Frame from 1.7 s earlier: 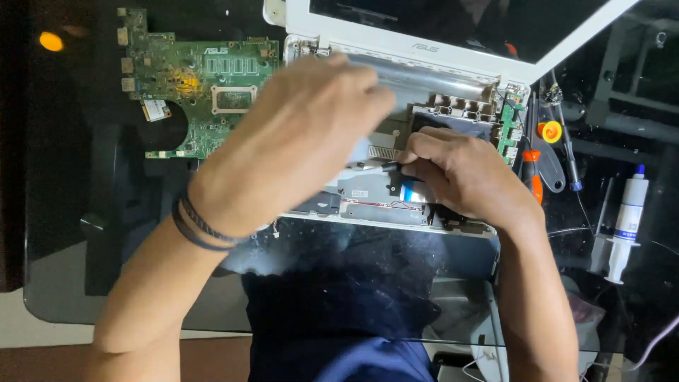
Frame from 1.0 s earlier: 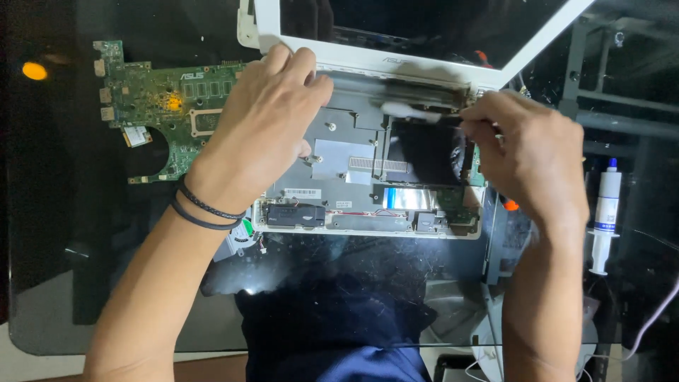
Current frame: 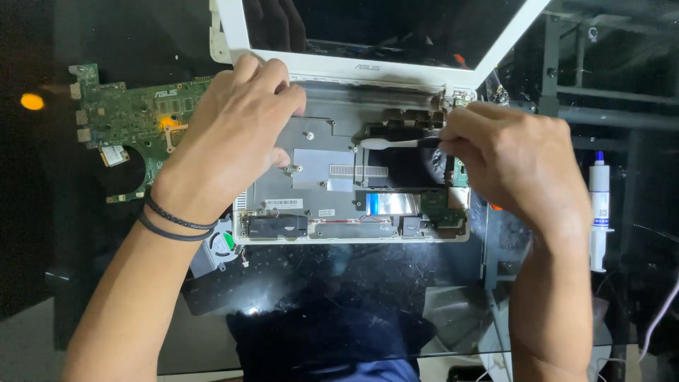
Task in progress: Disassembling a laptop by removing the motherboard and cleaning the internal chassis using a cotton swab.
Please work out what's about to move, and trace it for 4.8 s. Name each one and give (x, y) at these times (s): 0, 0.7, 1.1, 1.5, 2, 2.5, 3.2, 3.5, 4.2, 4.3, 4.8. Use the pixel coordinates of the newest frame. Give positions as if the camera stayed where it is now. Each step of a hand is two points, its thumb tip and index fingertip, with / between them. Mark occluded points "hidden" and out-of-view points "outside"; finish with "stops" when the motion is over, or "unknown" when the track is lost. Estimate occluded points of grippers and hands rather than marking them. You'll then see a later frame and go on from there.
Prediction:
toothbrush with white head and black handle: (418, 143) (386, 144) (354, 135) (330, 131) (357, 110) (336, 115) (346, 119) (334, 112) (353, 99) (325, 121) (323, 103)
left hand: (282, 160)/(290, 114) (281, 161)/(289, 114) (276, 160)/(286, 85) (286, 158)/(269, 57) (287, 163)/(259, 56) (284, 164)/(258, 58) (287, 164)/(259, 64) (288, 165)/(257, 70) (289, 164)/(262, 64) (289, 165)/(262, 63) (290, 166)/(259, 53)
right hand: (457, 128)/(455, 148) (416, 134)/(419, 152) (387, 136)/(389, 134) (359, 126)/(363, 139) (395, 112)/(388, 116) (371, 105)/(375, 120) (383, 110)/(389, 130) (366, 111)/(371, 119) (392, 103)/(387, 104) (357, 116)/(354, 123) (385, 116)/(356, 108)

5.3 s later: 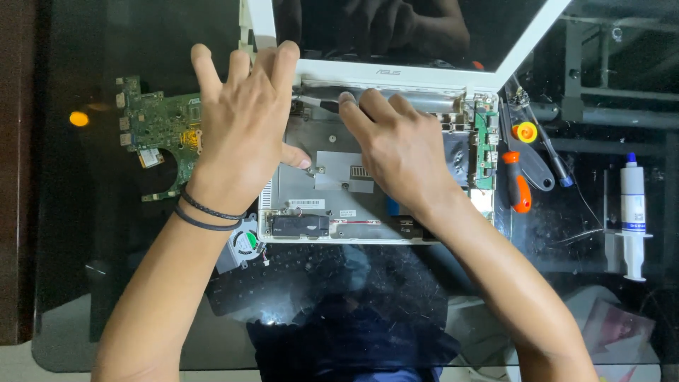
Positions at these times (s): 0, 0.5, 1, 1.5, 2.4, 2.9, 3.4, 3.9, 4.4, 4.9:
toothbrush with white head and black handle: (325, 104) (350, 106) (320, 100) (324, 105) (323, 94) (322, 106) (321, 87) (314, 97) (330, 99) (315, 93)
left hand: (311, 164)/(287, 58) (309, 166)/(286, 58) (309, 166)/(289, 54) (299, 169)/(282, 64) (349, 210)/(372, 209) (343, 199)/(368, 204) (348, 197)/(368, 196) (349, 197)/(364, 187) (344, 199)/(364, 199) (344, 198)/(363, 202)
right hand: (373, 113)/(348, 101) (391, 107)/(382, 108) (369, 112)/(351, 107) (358, 106)/(356, 111) (361, 91)/(341, 88) (352, 99)/(343, 101) (368, 81)/(337, 79) (352, 94)/(333, 87) (369, 88)/(351, 91) (368, 99)/(332, 78)

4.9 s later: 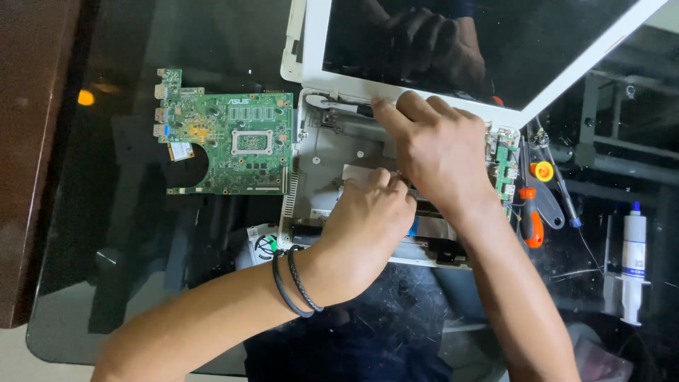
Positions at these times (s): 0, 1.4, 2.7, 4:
toothbrush with white head and black handle: (361, 109) (398, 117) (425, 130) (413, 144)
left hand: (369, 213)/(388, 219) (368, 216)/(386, 211) (363, 217)/(385, 212) (370, 226)/(391, 205)
right hand: (411, 122)/(380, 98) (432, 118)/(422, 110) (455, 132)/(453, 127) (442, 146)/(438, 147)

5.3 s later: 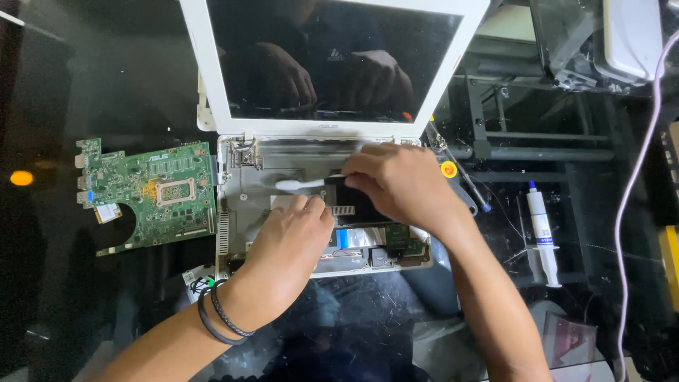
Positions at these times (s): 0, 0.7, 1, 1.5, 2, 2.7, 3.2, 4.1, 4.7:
toothbrush with white head and black handle: (327, 181) (344, 180) (333, 190) (360, 181) (364, 165) (389, 163) (414, 152) (388, 171) (464, 165)
left hand: (302, 246)/(320, 222) (304, 247)/(320, 226) (290, 241)/(316, 236) (283, 243)/(319, 218) (301, 248)/(320, 217) (288, 241)/(321, 213) (285, 248)/(321, 210) stops
right hand: (350, 178)/(348, 179) (369, 180)/(371, 179) (352, 186)/(362, 182) (386, 170)/(398, 181) (392, 165)/(387, 167) (418, 148)/(423, 162) (450, 148)/(448, 155) (414, 168)/(420, 168) (504, 165)/(502, 173)

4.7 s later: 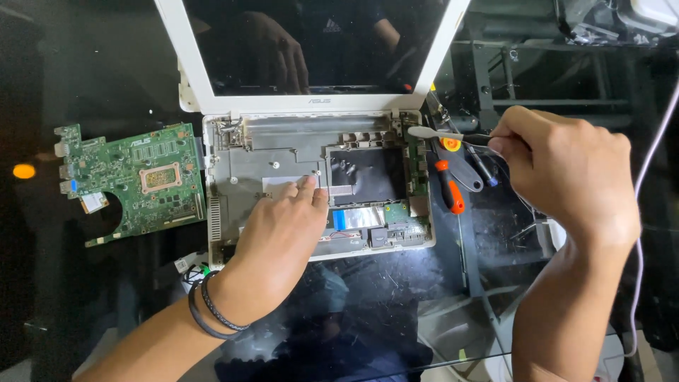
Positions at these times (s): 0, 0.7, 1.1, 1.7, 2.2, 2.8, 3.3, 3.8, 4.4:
toothbrush with white head and black handle: (466, 137) (460, 142) (481, 139) (524, 131) (466, 126) (470, 114) (462, 116) (480, 114) (461, 127)
left hand: (279, 229)/(316, 189) (278, 222)/(328, 175) (301, 211)/(341, 169) (301, 207)/(341, 170) (299, 209)/(339, 171) (304, 203)/(342, 170) (298, 207)/(342, 171) (305, 202)/(341, 171) (305, 204)/(341, 171)
right hand: (510, 134)/(508, 143) (503, 138)/(507, 154) (534, 134)/(532, 159) (566, 130)/(560, 141) (503, 117)/(507, 132) (497, 110)/(511, 122) (492, 109)/(503, 123) (524, 109)/(523, 123) (498, 115)/(511, 132)

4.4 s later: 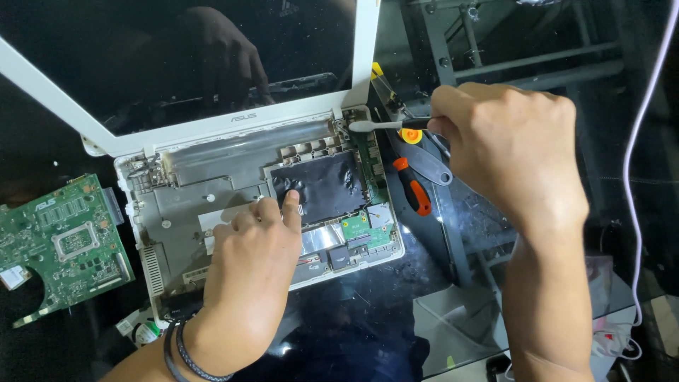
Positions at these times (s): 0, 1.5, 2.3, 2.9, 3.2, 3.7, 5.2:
toothbrush with white head and black handle: (405, 124) (422, 133) (382, 148) (386, 143) (384, 153) (345, 145) (354, 136)
left hand: (248, 235)/(284, 191) (243, 237)/(283, 191) (276, 211)/(268, 210) (277, 210)/(264, 219) (273, 211)/(270, 209) (278, 211)/(268, 213) (257, 230)/(276, 195)
right hand: (445, 105)/(462, 124) (468, 122)/(470, 133) (414, 134)/(427, 149) (422, 125)/(434, 142) (409, 141)/(433, 148) (382, 134)/(388, 147) (432, 112)/(400, 135)

